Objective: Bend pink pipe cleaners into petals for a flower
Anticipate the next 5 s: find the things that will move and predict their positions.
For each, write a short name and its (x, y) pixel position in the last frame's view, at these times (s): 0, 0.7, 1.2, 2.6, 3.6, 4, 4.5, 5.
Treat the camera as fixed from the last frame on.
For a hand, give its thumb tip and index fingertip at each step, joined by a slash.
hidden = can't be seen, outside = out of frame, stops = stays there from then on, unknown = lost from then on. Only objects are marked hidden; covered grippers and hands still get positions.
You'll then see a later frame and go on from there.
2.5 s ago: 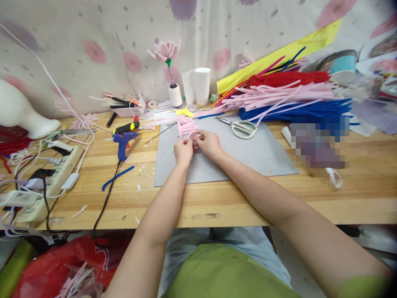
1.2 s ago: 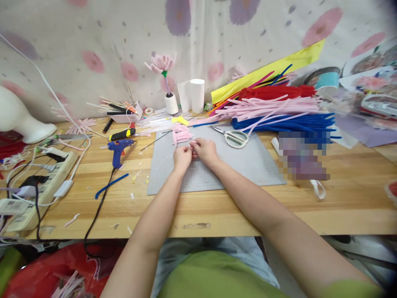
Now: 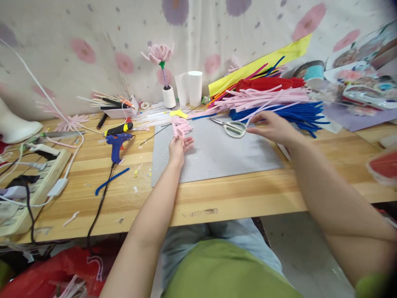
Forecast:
short pink pipe cleaner petal: (181, 137) (180, 138) (180, 139) (189, 144) (191, 147) (191, 149) (190, 146) (186, 144)
left hand: (182, 135)/(184, 135) (180, 135)/(180, 135) (179, 136)/(181, 136) (186, 144)/(186, 146) (189, 148)/(190, 146) (190, 147)/(189, 144) (189, 145)/(190, 144) (184, 143)/(185, 143)
right hand: (245, 130)/(249, 123) (294, 141)/(308, 118) (295, 134)/(311, 117) (191, 144)/(193, 146) (196, 147)/(200, 149) (196, 147)/(198, 150) (194, 147)/(196, 150) (188, 147)/(194, 152)

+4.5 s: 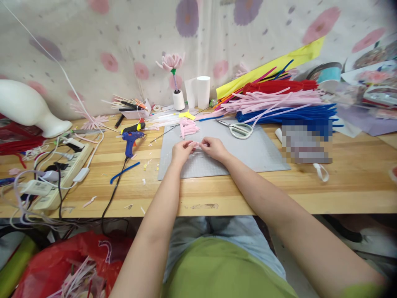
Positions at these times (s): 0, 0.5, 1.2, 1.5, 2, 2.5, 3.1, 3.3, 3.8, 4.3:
short pink pipe cleaner petal: (196, 145) (192, 143) (185, 136) (186, 137) (191, 137) (193, 139) (190, 139) (190, 140) (192, 139) (194, 139)
left hand: (195, 143)/(196, 143) (190, 141)/(191, 141) (183, 134)/(182, 137) (184, 134)/(183, 136) (194, 139)/(190, 133) (194, 140)/(195, 140) (194, 140)/(194, 138) (193, 140)/(193, 139) (191, 139)/(190, 136) (190, 138)/(190, 136)
right hand: (200, 145)/(202, 148) (194, 145)/(199, 150) (194, 136)/(195, 149) (196, 136)/(195, 147) (194, 140)/(196, 144) (194, 142)/(198, 148) (194, 143)/(197, 150) (193, 143)/(197, 151) (194, 141)/(196, 148) (197, 139)/(200, 144)

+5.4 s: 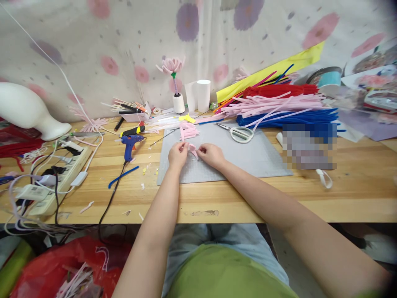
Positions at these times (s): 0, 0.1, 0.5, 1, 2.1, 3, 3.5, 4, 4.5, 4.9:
left hand: (186, 143)/(188, 143) (186, 142)/(186, 139) (195, 151)/(193, 143) (192, 148)/(192, 149) (193, 146)/(192, 150) (196, 146)/(195, 155) (195, 146)/(196, 152) stops
right hand: (196, 150)/(198, 154) (197, 150)/(199, 154) (199, 146)/(199, 142) (197, 145)/(196, 146) (198, 145)/(201, 149) (198, 145)/(199, 148) (197, 147)/(202, 150) (198, 147)/(197, 147) stops

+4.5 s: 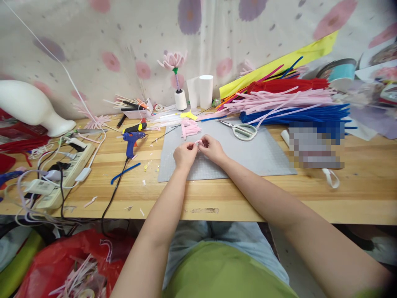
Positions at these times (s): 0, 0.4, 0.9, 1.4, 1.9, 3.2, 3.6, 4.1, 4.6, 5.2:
right hand: (199, 144)/(200, 145) (197, 142)/(198, 142) (197, 142)/(198, 143) (197, 142)/(196, 142) (197, 143)/(198, 144) (197, 143)/(198, 143) (197, 142)/(199, 145) (203, 136)/(201, 137) (199, 142)/(198, 142) (201, 142)/(199, 144)

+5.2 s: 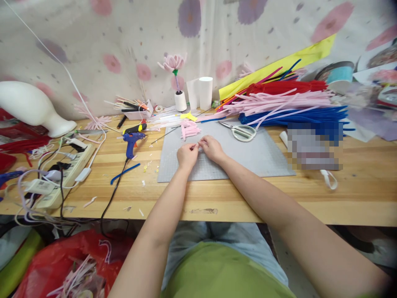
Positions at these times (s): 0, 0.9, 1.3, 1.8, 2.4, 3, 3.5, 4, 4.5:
short pink pipe cleaner petal: (199, 145) (199, 144) (199, 144) (199, 141) (202, 135) (202, 136) (203, 139) stops
left hand: (198, 144)/(199, 147) (198, 144)/(199, 145) (199, 144)/(199, 144) (198, 141)/(199, 142) (201, 138)/(201, 139) (198, 139)/(200, 142) (200, 142)/(202, 146) stops
right hand: (200, 143)/(199, 145) (200, 141)/(200, 143) (200, 141)/(200, 143) (201, 139)/(199, 141) (202, 136)/(201, 135) (203, 136)/(199, 138) (205, 135)/(204, 143) stops

